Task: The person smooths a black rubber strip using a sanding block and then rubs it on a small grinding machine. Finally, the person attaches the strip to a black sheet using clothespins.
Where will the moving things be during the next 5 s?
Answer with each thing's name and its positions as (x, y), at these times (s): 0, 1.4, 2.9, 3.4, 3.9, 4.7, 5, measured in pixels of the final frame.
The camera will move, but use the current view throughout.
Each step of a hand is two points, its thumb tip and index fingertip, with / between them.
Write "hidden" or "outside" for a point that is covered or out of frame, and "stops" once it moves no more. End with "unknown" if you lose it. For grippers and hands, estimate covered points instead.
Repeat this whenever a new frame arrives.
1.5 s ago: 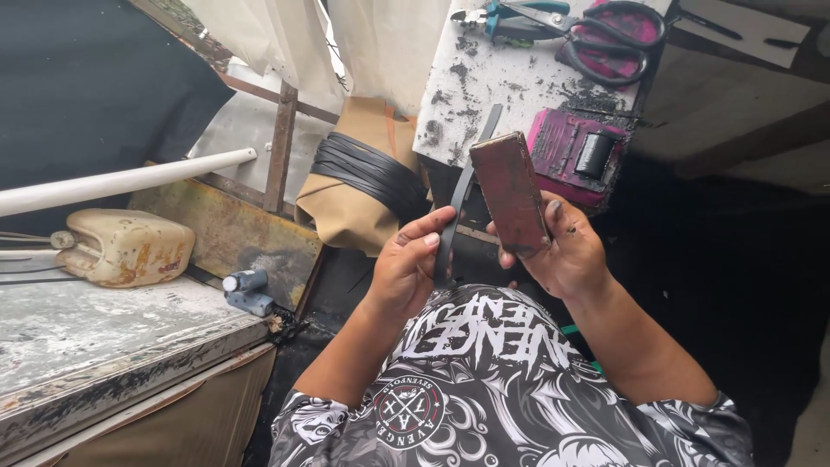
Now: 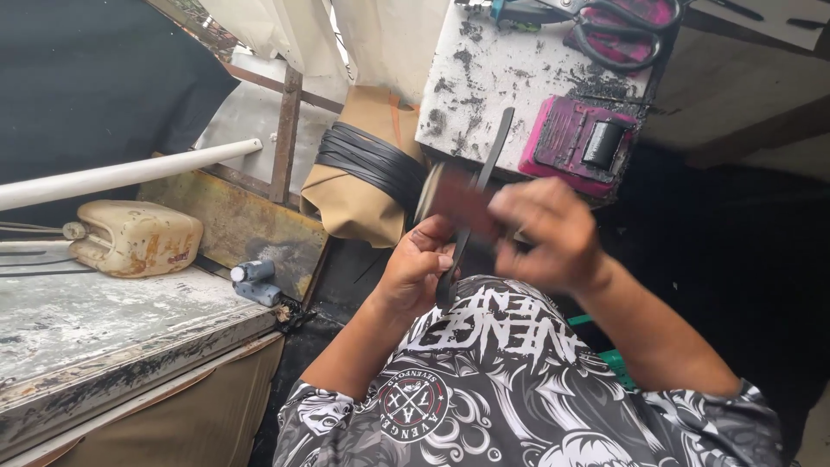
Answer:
black rubber strip: (489, 166) (465, 245) (443, 290) (483, 227) (457, 265) (455, 219) (504, 202)
reddish-brown sanding block: (472, 204) (481, 195) (467, 245) (460, 265) (536, 93) (481, 52) (481, 52)
left hand: (460, 263)/(467, 208) (449, 270)/(461, 225) (449, 279)/(466, 238) (449, 288)/(466, 232) (446, 291)/(465, 239) (455, 246)/(457, 224) (453, 230)/(455, 227)
right hand: (493, 251)/(489, 218) (492, 262)/(489, 228) (499, 265)/(492, 237) (496, 277)/(489, 247) (557, 147)/(563, 103) (472, 171)/(460, 166) (576, 188)/(568, 178)

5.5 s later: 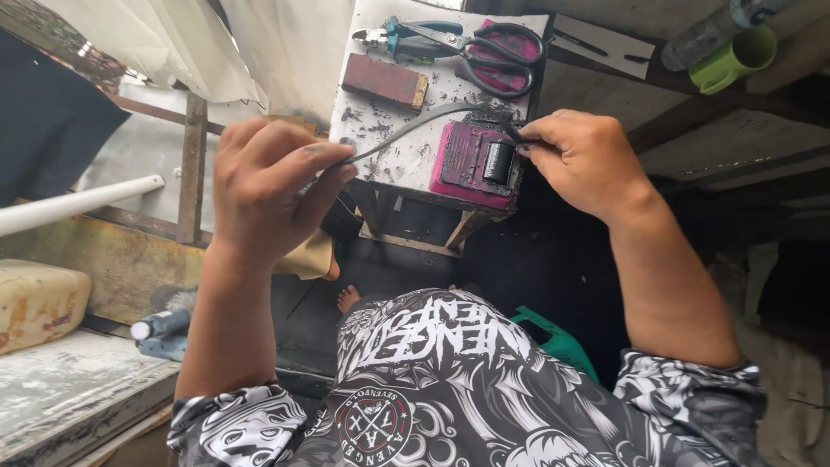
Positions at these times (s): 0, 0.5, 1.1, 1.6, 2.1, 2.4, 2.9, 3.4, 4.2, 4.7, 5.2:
black rubber strip: (421, 119) (493, 138) (427, 127) (388, 120) (381, 132) (422, 148) (438, 145) (470, 155) (531, 168) (458, 151) (451, 151)
left hand: (350, 163)/(346, 157) (435, 150)/(421, 147) (366, 121)/(356, 113) (308, 94)/(301, 97) (322, 131)/(326, 119) (409, 149)/(406, 136) (422, 131)/(417, 140) (459, 139)/(457, 151) (510, 164)/(508, 163) (427, 148)/(435, 142) (425, 143)/(424, 142)
right hand: (526, 148)/(523, 134) (504, 156)/(517, 155) (506, 154)/(509, 152) (498, 152)/(492, 151) (496, 155)/(494, 160) (495, 155)/(490, 156) (504, 156)/(504, 163) (546, 161)/(543, 170) (572, 174)/(568, 171) (530, 159)/(523, 163) (531, 163)/(523, 169)

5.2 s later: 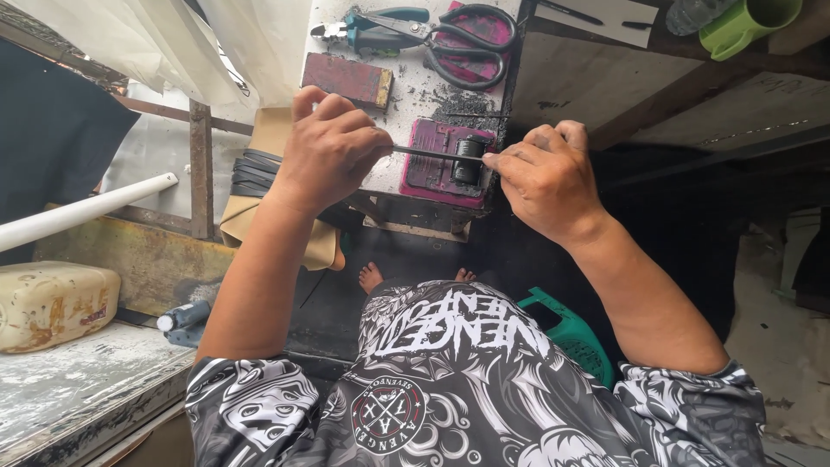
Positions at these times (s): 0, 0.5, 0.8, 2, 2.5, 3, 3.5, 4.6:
black rubber strip: (415, 152) (485, 164) (501, 167) (422, 154) (493, 166) (512, 173) (505, 174) (456, 161)
left hand: (389, 144)/(386, 144) (452, 155)/(448, 159) (471, 159)/(469, 161) (370, 138)/(368, 143) (437, 154)/(433, 156) (474, 161)/(474, 159) (482, 163)/(485, 157) (399, 147)/(396, 150)
right hand: (501, 160)/(492, 167) (574, 173)/(563, 179) (587, 176)/(576, 175) (502, 165)/(487, 168) (574, 176)/(557, 180) (595, 180)/(581, 179) (545, 177)/(525, 167) (543, 173)/(522, 172)

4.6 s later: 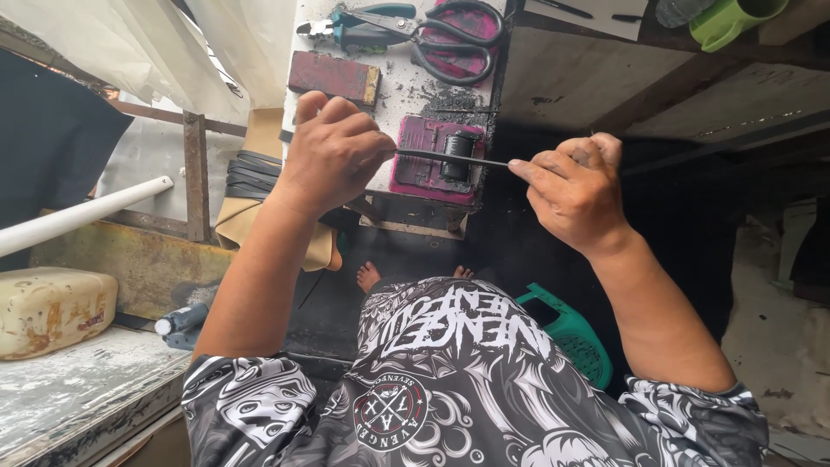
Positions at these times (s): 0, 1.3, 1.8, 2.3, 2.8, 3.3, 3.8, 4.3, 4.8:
black rubber strip: (447, 158) (503, 172) (421, 145) (429, 149) (490, 155) (513, 155) (512, 150) (427, 149) (437, 158)
left hand: (390, 145)/(387, 149) (485, 163)/(484, 159) (359, 137)/(361, 134) (377, 132)/(366, 143) (437, 142)/(429, 146) (468, 145)/(462, 140) (484, 138)/(481, 138) (375, 150)/(370, 142) (384, 144)/(381, 148)
right hand: (535, 168)/(514, 168) (541, 180)/(520, 167) (506, 155)/(485, 150) (515, 150)/(491, 151) (580, 160)/(552, 160) (598, 168)/(581, 157) (568, 149)/(543, 144) (512, 156)/(493, 151) (521, 161)/(505, 162)

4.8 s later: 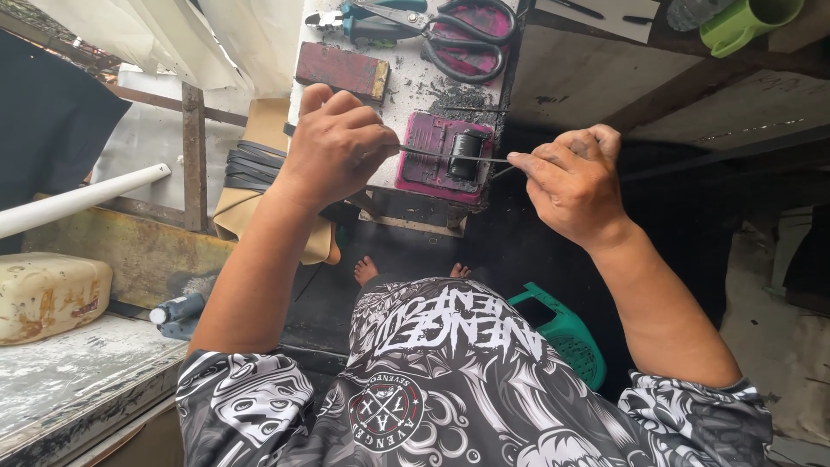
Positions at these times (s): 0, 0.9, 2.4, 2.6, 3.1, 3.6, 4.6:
black rubber strip: (447, 156) (514, 156) (436, 151) (458, 154) (504, 160) (512, 149) (411, 137)
left hand: (394, 140)/(391, 144) (476, 148)/(471, 145) (386, 134)/(379, 145) (410, 133)/(399, 148) (463, 148)/(458, 154) (479, 133)/(476, 132) (362, 122)/(360, 131)
right hand: (532, 162)/(516, 163) (607, 172)/(595, 165) (524, 151)/(502, 154) (550, 155)/(525, 159) (599, 164)/(578, 168) (604, 154)/(580, 158) (500, 147)/(488, 143)

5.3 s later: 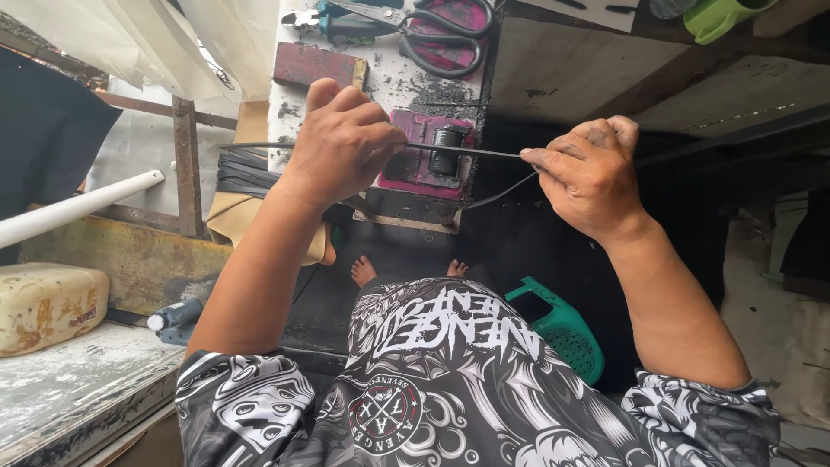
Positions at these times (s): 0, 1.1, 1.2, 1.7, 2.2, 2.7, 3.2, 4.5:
black rubber strip: (451, 149) (505, 120) (505, 118) (486, 125) (413, 122) (417, 125) (388, 131) (430, 147)
left hand: (402, 133)/(395, 144) (459, 108)/(456, 113) (461, 106)/(458, 111) (450, 118)/(452, 104) (326, 128)/(333, 124) (335, 103)/(343, 87) (293, 120)/(291, 124) (320, 120)/(321, 144)
right hand: (537, 148)/(525, 158) (588, 120)/(566, 120) (581, 112)/(556, 117) (540, 123)/(526, 121) (513, 137)/(499, 135) (518, 133)/(501, 135) (507, 136)/(487, 134) (552, 149)/(529, 154)

